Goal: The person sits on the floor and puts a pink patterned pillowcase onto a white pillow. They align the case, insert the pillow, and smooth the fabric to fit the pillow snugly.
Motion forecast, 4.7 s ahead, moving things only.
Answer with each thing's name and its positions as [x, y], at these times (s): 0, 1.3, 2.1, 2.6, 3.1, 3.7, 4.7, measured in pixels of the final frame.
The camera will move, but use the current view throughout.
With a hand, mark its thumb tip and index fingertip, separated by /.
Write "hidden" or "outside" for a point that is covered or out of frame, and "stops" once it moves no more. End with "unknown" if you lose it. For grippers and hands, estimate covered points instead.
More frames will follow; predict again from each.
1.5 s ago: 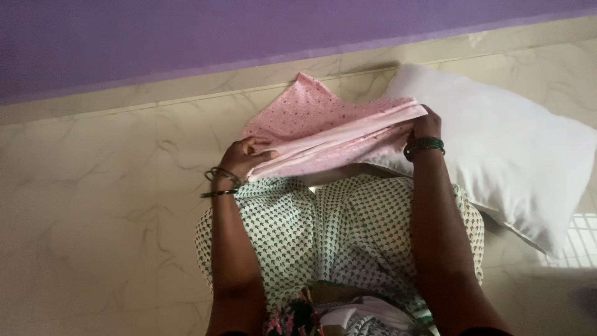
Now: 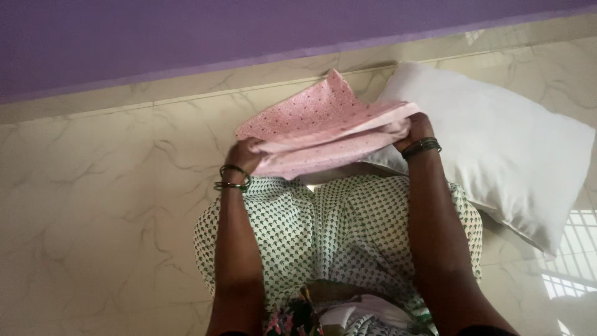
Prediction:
pink patterned pillowcase: [326, 131] [324, 140] [323, 135] [314, 142] [308, 143] [332, 136] [289, 100]
left hand: [265, 149]/[263, 140] [257, 137]/[260, 131] [249, 143]/[244, 132] [255, 136]/[263, 126] [232, 133]/[234, 122] [265, 148]/[263, 134] [262, 112]/[267, 123]
right hand: [405, 107]/[391, 102] [391, 111]/[382, 106] [391, 107]/[392, 107] [380, 124]/[382, 112] [370, 139]/[370, 120] [400, 103]/[391, 100] [347, 110]/[355, 72]

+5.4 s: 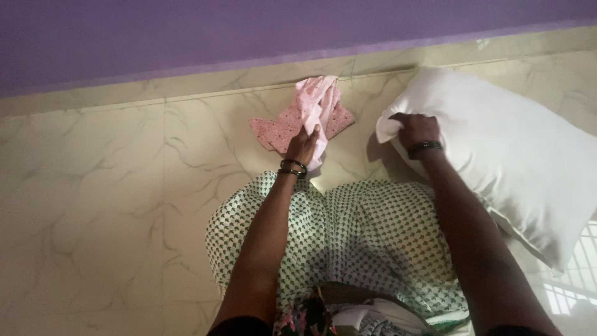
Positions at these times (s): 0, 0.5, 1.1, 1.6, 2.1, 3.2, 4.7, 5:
pink patterned pillowcase: [304, 117] [304, 116] [295, 117] [309, 119] [314, 130] [315, 124] [307, 130] [295, 134]
white pillow: [501, 157] [470, 150] [424, 137] [426, 136] [419, 136] [406, 135] [403, 136] [395, 139]
left hand: [318, 127]/[311, 121] [311, 121]/[306, 117] [318, 119]/[317, 127] [351, 153]/[334, 150] [362, 162]/[355, 153] [356, 152]/[356, 134] [349, 154]/[337, 160] [330, 139]/[312, 115]
right hand: [401, 126]/[392, 119] [433, 152]/[408, 135] [384, 157]/[353, 146] [352, 134]/[349, 118] [333, 147]/[337, 130] [362, 156]/[353, 139] [344, 169]/[343, 156] [340, 167]/[337, 160]

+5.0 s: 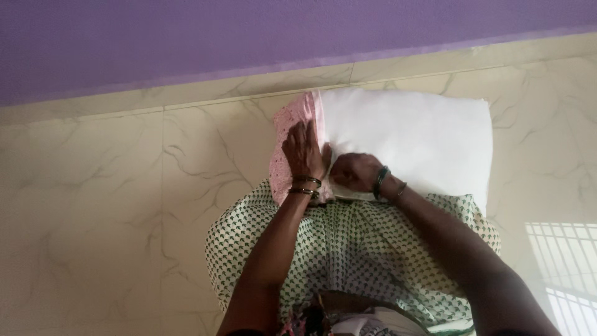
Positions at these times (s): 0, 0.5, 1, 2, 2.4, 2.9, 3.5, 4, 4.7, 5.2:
pink patterned pillowcase: [292, 140] [296, 145] [299, 155] [295, 157] [333, 140] [335, 128] [306, 131] [304, 126] [289, 113] [285, 138]
white pillow: [392, 145] [394, 153] [391, 155] [401, 160] [425, 163] [425, 143] [386, 140] [378, 134] [369, 135] [369, 151]
left hand: [328, 145]/[309, 121] [328, 166]/[322, 132] [322, 122]/[294, 106] [347, 134]/[347, 129] [404, 173]/[401, 173] [389, 185]/[391, 175] [326, 180]/[316, 173] [328, 176]/[317, 168] [333, 153]/[313, 142] [350, 167]/[339, 153]
right hand: [338, 172]/[335, 165] [339, 102]/[357, 85] [337, 158]/[353, 117] [336, 191]/[340, 171] [338, 190]/[343, 178] [366, 145]/[370, 130] [347, 146]/[354, 120] [349, 163]/[344, 134] [353, 121]/[350, 96] [329, 138]/[324, 124]

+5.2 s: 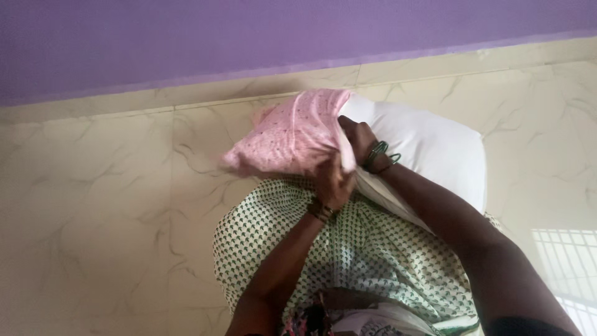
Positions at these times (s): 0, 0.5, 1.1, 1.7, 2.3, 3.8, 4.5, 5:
pink patterned pillowcase: [294, 135] [286, 147] [284, 156] [280, 155] [282, 147] [297, 122] [288, 137] [288, 141]
white pillow: [378, 149] [362, 152] [354, 160] [355, 165] [351, 162] [348, 129] [330, 145] [328, 153]
left hand: [358, 165]/[348, 151] [342, 153]/[336, 151] [349, 178]/[337, 155] [336, 127]/[311, 102] [392, 158]/[388, 155] [335, 177]/[320, 163] [373, 208]/[365, 206] [353, 179]/[334, 154]
right hand: [337, 136]/[333, 122] [333, 167]/[324, 156] [350, 114]/[371, 101] [340, 156]/[348, 142] [352, 157]/[368, 150] [362, 135]/[365, 132] [352, 159]/[352, 164] [407, 137]/[437, 133]

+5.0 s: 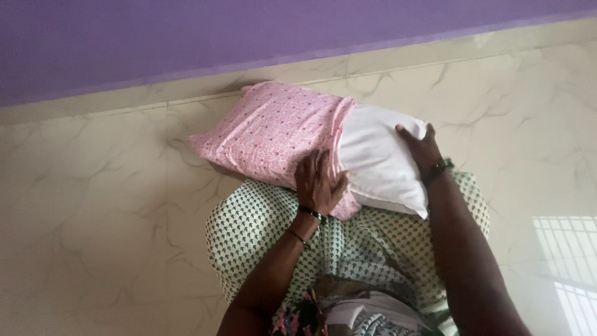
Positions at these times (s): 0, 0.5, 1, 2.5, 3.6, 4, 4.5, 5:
pink patterned pillowcase: [277, 137] [259, 134] [229, 139] [271, 117] [269, 145] [282, 145] [279, 156] [258, 142]
white pillow: [319, 147] [311, 142] [285, 168] [298, 154] [298, 155] [304, 152] [291, 157] [271, 147]
left hand: [344, 172]/[324, 148] [310, 150]/[293, 132] [283, 101]/[283, 93] [335, 130]/[331, 126] [323, 179]/[324, 174] [339, 209]/[332, 211] [370, 208]/[370, 213] [326, 200]/[317, 198]
right hand: [398, 128]/[428, 123] [394, 122]/[390, 107] [366, 173]/[354, 155] [351, 158]/[348, 135] [376, 132]/[388, 113] [364, 230]/[362, 181] [331, 206]/[324, 191] [370, 138]/[381, 145]

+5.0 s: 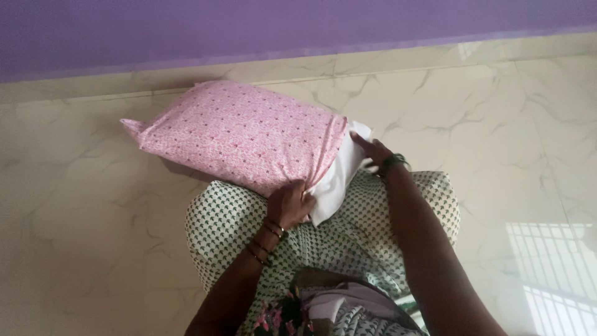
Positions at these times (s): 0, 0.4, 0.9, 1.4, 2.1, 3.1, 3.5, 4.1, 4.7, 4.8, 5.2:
pink patterned pillowcase: [244, 136] [232, 140] [237, 138] [276, 106] [280, 108] [267, 143] [255, 150] [239, 142] [260, 143] [272, 141] [310, 129]
white pillow: [258, 142] [253, 149] [256, 149] [281, 108] [286, 108] [277, 147] [265, 152] [251, 152] [262, 160] [268, 155] [308, 143]
left hand: [311, 197]/[302, 194] [306, 146]/[290, 127] [336, 115]/[336, 103] [383, 151]/[384, 147] [258, 121]/[225, 108] [321, 184]/[324, 182] [319, 186]/[326, 185] [271, 184]/[274, 181] [337, 204]/[325, 180] [339, 190]/[329, 170] [378, 181]/[380, 175]
right hand: [357, 138]/[367, 145] [341, 135]/[339, 123] [319, 151]/[330, 124] [361, 118]/[367, 97] [356, 128]/[364, 139] [323, 189]/[321, 181] [284, 202]/[277, 184] [345, 133]/[335, 127] [339, 177]/[347, 178] [332, 205]/[341, 207] [411, 145]/[406, 147]

